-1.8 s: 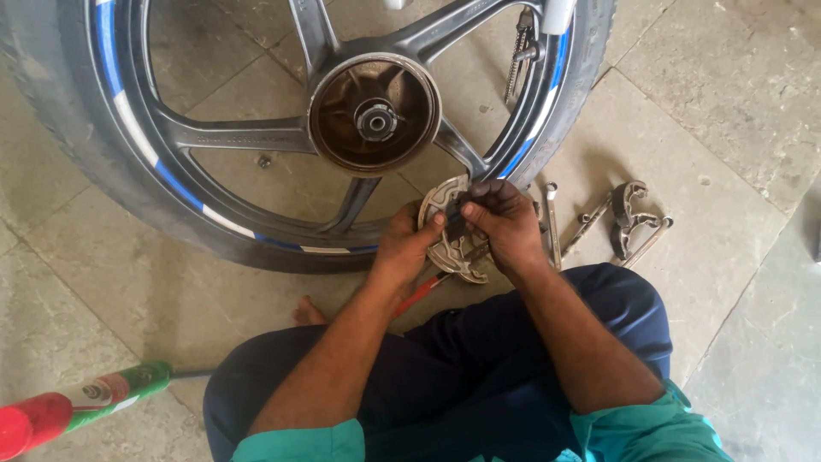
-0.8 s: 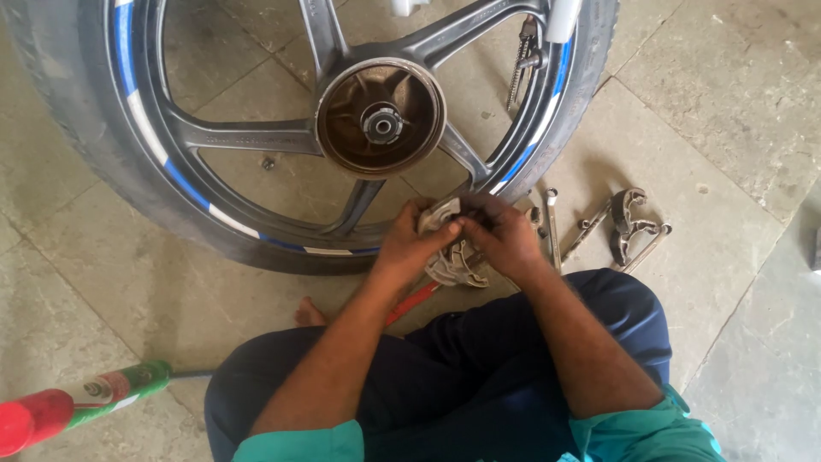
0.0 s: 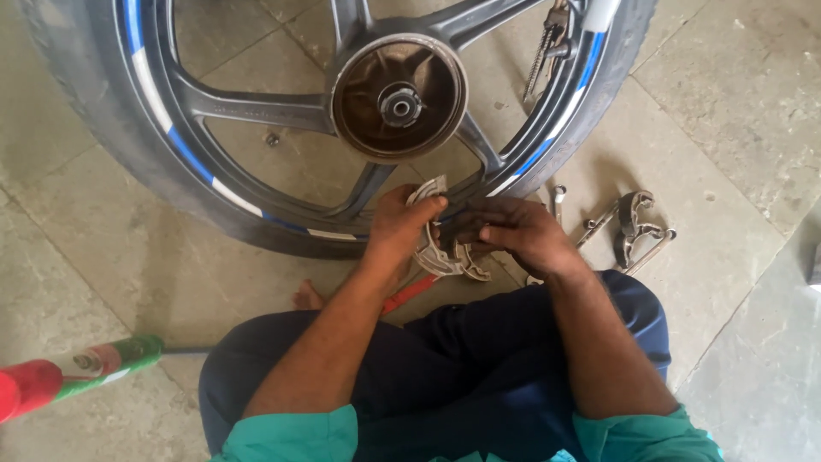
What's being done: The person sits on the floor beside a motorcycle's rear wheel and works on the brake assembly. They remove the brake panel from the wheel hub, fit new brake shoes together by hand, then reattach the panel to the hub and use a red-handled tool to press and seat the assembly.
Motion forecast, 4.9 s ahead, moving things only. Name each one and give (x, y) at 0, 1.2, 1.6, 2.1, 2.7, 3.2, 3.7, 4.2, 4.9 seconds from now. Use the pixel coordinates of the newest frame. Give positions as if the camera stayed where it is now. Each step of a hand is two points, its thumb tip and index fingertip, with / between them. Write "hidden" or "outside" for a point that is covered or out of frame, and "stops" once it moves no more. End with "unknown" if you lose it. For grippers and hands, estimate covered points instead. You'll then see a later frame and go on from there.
curved silver brake shoe: (426, 231) (422, 232) (425, 232) (417, 225) (413, 220) (417, 220) (418, 218) (428, 222) (419, 216)
curved silver brake shoe: (471, 267) (471, 267) (471, 267) (471, 267) (471, 267) (472, 267) (506, 234) (483, 224) (552, 202)
left hand: (440, 199)/(440, 199) (435, 192)/(433, 199) (436, 194)/(435, 201) (430, 189)/(429, 196) (427, 190)/(426, 190) (432, 194)/(429, 195) (435, 194)/(433, 192) (452, 206)/(447, 201) (435, 187)/(431, 189)
right hand: (483, 232)/(461, 206) (459, 261)/(455, 244) (466, 262)/(455, 245) (457, 259)/(445, 243) (465, 232)/(464, 216) (448, 254)/(469, 244) (525, 228)/(487, 200) (501, 221)/(471, 197) (545, 195)/(532, 185)

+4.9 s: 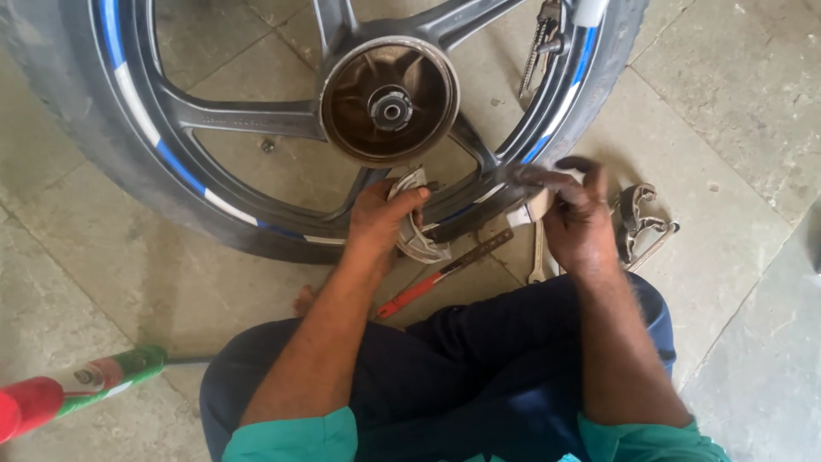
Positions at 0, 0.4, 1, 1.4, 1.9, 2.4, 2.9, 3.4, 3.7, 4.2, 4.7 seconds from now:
curved silver brake shoe: (409, 221) (410, 222) (421, 223) (423, 223) (422, 226) (421, 247) (421, 247) (432, 232) (435, 229) (444, 216) (451, 215)
curved silver brake shoe: (541, 203) (504, 205) (477, 215) (469, 217) (469, 219) (491, 241) (491, 239) (507, 231) (517, 228) (537, 213) (545, 211)
left hand: (424, 191)/(421, 193) (424, 195)/(422, 193) (439, 204)/(433, 202) (443, 204)/(438, 200) (440, 202)/(436, 200) (451, 214)/(442, 213) (451, 212)/(449, 215) (458, 249)/(440, 208) (463, 260)/(439, 196) (463, 247)/(451, 211) (472, 249)/(455, 206)
right hand: (537, 195)/(522, 185) (521, 193)/(507, 186) (483, 219)/(468, 204) (470, 226)/(455, 213) (474, 229)/(450, 219) (482, 210)/(465, 206) (484, 216)/(468, 200) (501, 209)/(486, 196) (503, 208)/(489, 194) (525, 187)/(500, 180) (529, 178)/(497, 186)

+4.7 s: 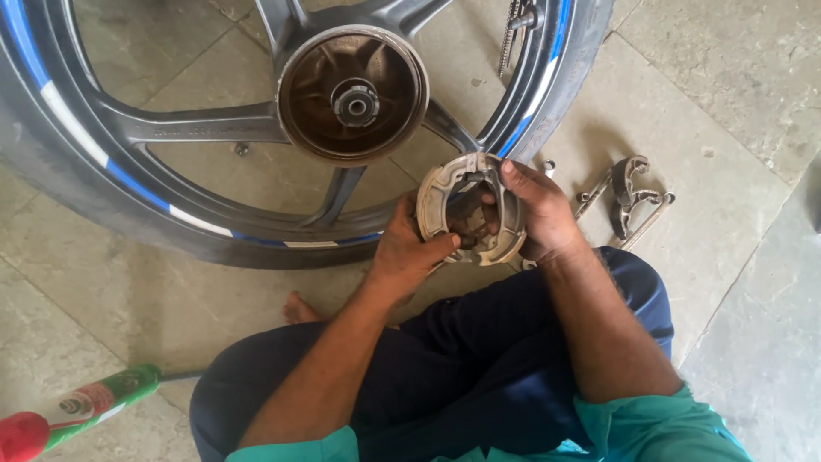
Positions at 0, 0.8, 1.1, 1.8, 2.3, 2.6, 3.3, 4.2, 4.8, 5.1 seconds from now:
curved silver brake shoe: (432, 205) (440, 211) (431, 207) (410, 240) (405, 242) (411, 243) (431, 214) (435, 204) (407, 199) (407, 201)
curved silver brake shoe: (511, 214) (506, 222) (510, 217) (504, 246) (499, 249) (491, 253) (503, 227) (502, 227) (468, 227) (466, 232)
left hand: (456, 240)/(436, 194) (466, 246)/(446, 192) (456, 230)/(440, 192) (437, 238)/(444, 242) (429, 241)/(435, 241) (434, 237)/(443, 226) (457, 262)/(440, 210) (460, 256)/(441, 201) (429, 230)/(420, 202) (426, 232)/(417, 211)
right hand: (510, 161)/(479, 171) (508, 166)/(475, 187) (514, 161)/(476, 171) (498, 220)/(461, 192) (486, 229)/(458, 198) (479, 225)/(460, 202) (484, 186)/(482, 179) (487, 185)/(482, 184) (617, 80)/(596, 87) (571, 63)/(540, 84)

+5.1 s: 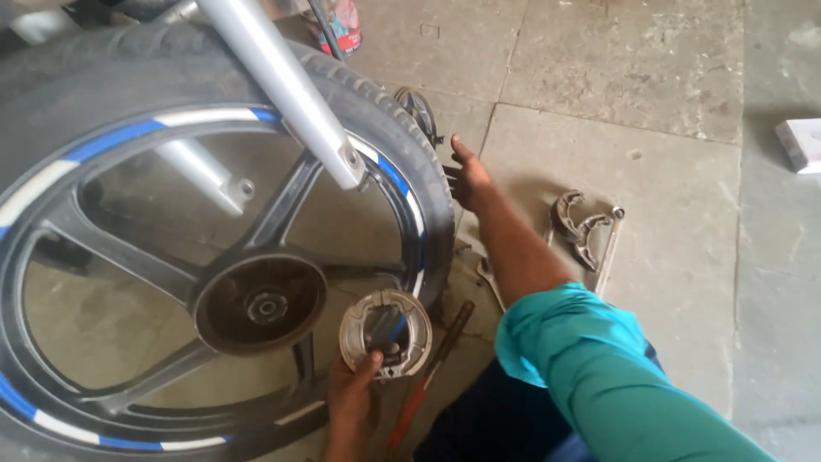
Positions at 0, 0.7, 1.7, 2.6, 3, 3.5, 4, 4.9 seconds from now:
curved silver brake shoe: (354, 334) (373, 339) (393, 335) (385, 329) (383, 328) (382, 328) (367, 316) (375, 320)
curved silver brake shoe: (418, 335) (429, 348) (424, 353) (410, 347) (409, 348) (408, 348) (408, 329) (424, 330)
round brake panel with cable: (416, 118) (442, 137) (505, 169) (485, 184) (489, 177) (489, 175) (486, 186) (447, 213)
left hand: (378, 356)/(369, 335) (389, 359)/(383, 337) (401, 358)/(383, 323) (393, 345)/(382, 327) (392, 345)/(378, 327) (391, 344)/(376, 332) (379, 329)/(370, 322) (365, 327)/(395, 298)
right hand: (455, 139)/(450, 157) (464, 154)/(454, 159) (558, 172)/(531, 176) (547, 197)/(499, 192) (514, 218)/(502, 197) (536, 221)/(507, 189) (556, 218)/(510, 191) (494, 246)/(465, 219)

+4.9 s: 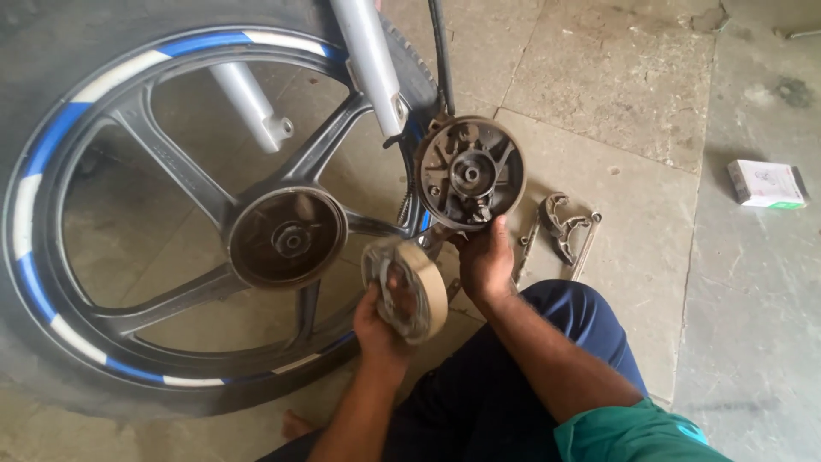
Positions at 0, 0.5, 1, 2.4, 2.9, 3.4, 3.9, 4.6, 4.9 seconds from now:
curved silver brake shoe: (382, 280) (365, 228) (360, 227) (387, 229) (387, 222) (402, 251) (381, 225) (353, 240) (313, 226)
curved silver brake shoe: (428, 293) (431, 235) (427, 230) (456, 223) (452, 214) (465, 249) (449, 225) (421, 241) (392, 230)
round brake panel with cable: (471, 173) (443, 177) (447, 172) (425, 158) (414, 152) (427, 164) (419, 163) (405, 166) (407, 172)
left hand: (374, 284)/(402, 263) (363, 238)/(377, 220) (364, 240)/(376, 222) (379, 237)/(384, 207) (393, 219)/(400, 205) (405, 249)/(410, 222) (383, 227)/(363, 190) (360, 248)/(358, 221) (324, 241)/(326, 217)
right hand: (504, 215)/(477, 191) (462, 226)/(489, 186) (498, 197)/(495, 171) (464, 193)/(466, 185) (456, 203)/(457, 188) (456, 194)/(451, 195) (460, 202)/(446, 196) (447, 195)/(448, 180) (478, 184)/(478, 176)

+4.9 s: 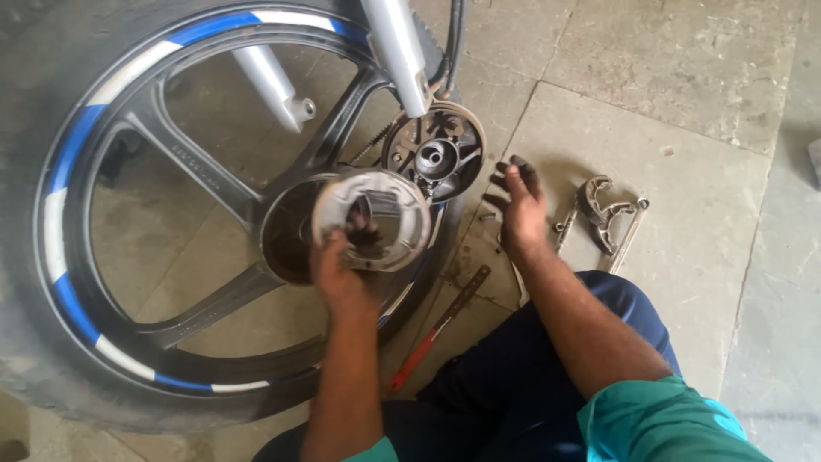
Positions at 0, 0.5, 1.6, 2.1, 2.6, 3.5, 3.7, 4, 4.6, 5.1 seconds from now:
curved silver brake shoe: (332, 218) (408, 221) (397, 232) (409, 266) (415, 175) (421, 176) (410, 178) (396, 180) (404, 185) (401, 192)
curved silver brake shoe: (414, 223) (481, 229) (477, 241) (486, 263) (467, 177) (455, 178) (449, 179) (444, 177) stops
left hand: (343, 235)/(346, 208) (413, 235)/(424, 229) (406, 265)/(389, 240) (390, 229)/(425, 209) (442, 171)/(437, 138) (441, 172)/(432, 142) (429, 177)/(418, 151) (414, 179)/(406, 156) (421, 183)/(411, 156) (419, 188)/(406, 161)
right hand: (510, 168)/(510, 158) (475, 198)/(450, 187) (504, 228)/(445, 220) (483, 226)/(440, 208) (468, 160)/(452, 143) (454, 169)/(444, 156) (448, 168)/(434, 170) (439, 164)/(424, 166) (437, 171)/(422, 162) (436, 178)/(424, 161)

